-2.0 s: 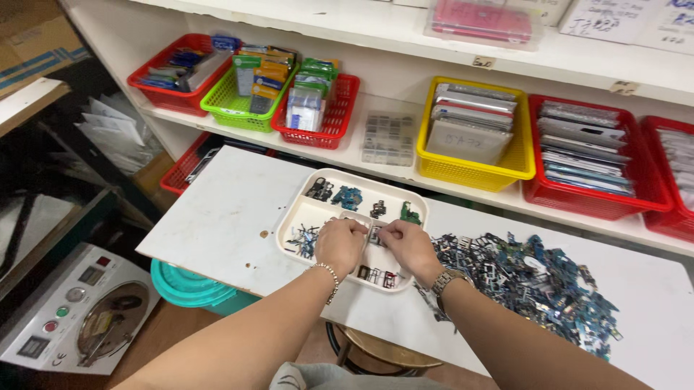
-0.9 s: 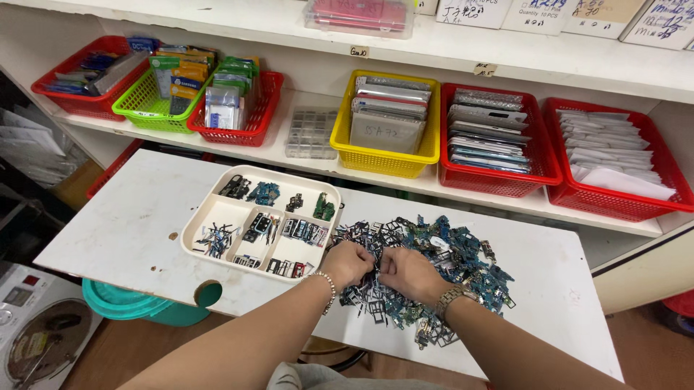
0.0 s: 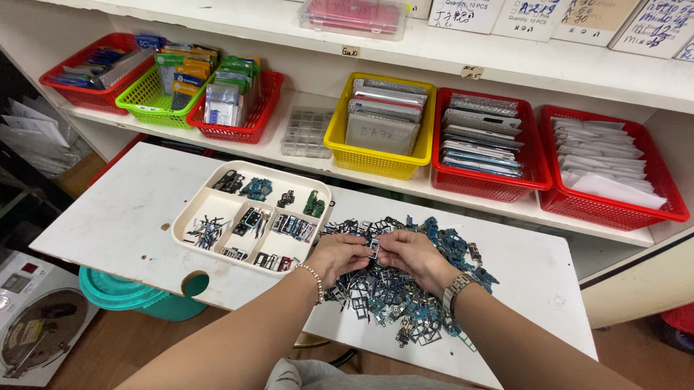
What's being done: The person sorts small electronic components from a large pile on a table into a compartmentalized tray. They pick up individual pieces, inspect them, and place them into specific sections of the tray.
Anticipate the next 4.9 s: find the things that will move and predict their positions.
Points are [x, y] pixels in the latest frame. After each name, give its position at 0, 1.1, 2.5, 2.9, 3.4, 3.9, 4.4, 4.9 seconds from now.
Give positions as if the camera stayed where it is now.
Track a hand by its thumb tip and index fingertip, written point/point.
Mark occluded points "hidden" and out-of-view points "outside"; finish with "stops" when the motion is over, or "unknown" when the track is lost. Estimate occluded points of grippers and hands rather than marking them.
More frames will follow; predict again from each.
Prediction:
small black SIM card tray: [374, 246] [310, 226] hidden hidden hidden hidden hidden hidden
small silver-edged SIM card tray: hidden hidden hidden hidden [390, 246] [368, 250] [311, 228] hidden
left hand: [365, 250]/[365, 244] [300, 225]/[302, 227] [372, 248]/[375, 251] [380, 264]/[379, 260] [378, 244]/[381, 247] [365, 238]/[366, 240] [303, 229]/[301, 224] [316, 231]/[313, 229]
right hand: [382, 240]/[379, 244] [324, 217]/[321, 216] [399, 255]/[400, 248] [389, 264]/[398, 251] [404, 245]/[399, 243] [375, 253]/[372, 247] [320, 231]/[320, 228] [339, 229]/[341, 231]

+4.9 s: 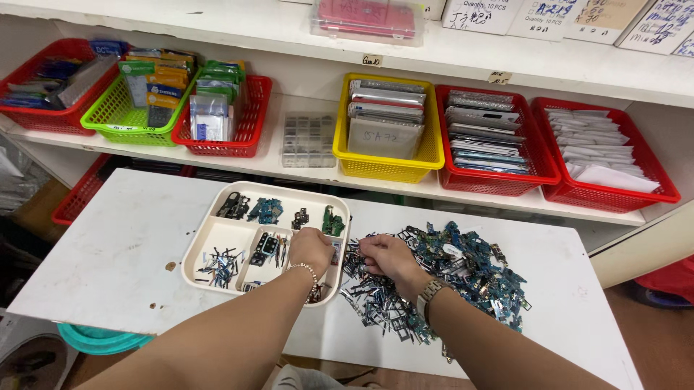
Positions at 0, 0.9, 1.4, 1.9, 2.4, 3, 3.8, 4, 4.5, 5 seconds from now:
thin small metal component: hidden hidden hidden hidden [388, 268] [379, 260] [247, 242] [237, 241] [236, 234] hidden
left hand: [330, 249]/[326, 247] [364, 288]/[367, 275] [367, 279]/[369, 275] [367, 260]/[366, 259] [372, 260]/[371, 256] [371, 254]/[374, 254] [242, 241]/[242, 242] [231, 242]/[229, 244] [230, 236]/[228, 239] [322, 237]/[322, 231]
right hand: [361, 246]/[360, 247] [396, 290]/[390, 273] [409, 282]/[402, 269] [396, 289]/[388, 264] [405, 274]/[403, 269] [384, 258]/[379, 252] [251, 234]/[253, 233] [240, 234]/[241, 233] [238, 231]/[233, 229] [342, 225]/[339, 228]

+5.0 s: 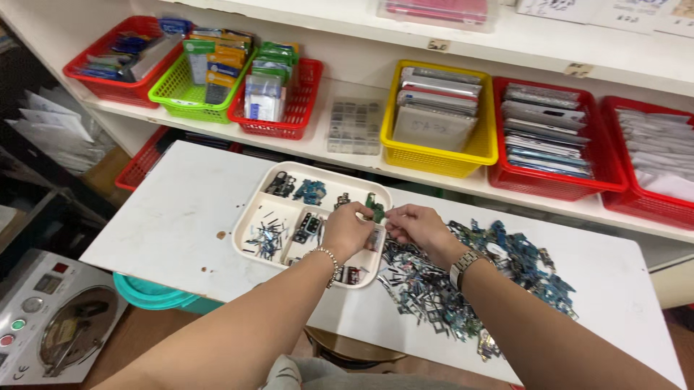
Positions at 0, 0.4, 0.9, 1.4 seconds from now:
left hand: [371, 226]/[370, 220] [406, 287]/[403, 278] [402, 280]/[405, 277] [415, 300]/[410, 289]
right hand: [391, 216]/[387, 219] [426, 294]/[424, 274] [439, 296]/[433, 278] [447, 288]/[440, 276]

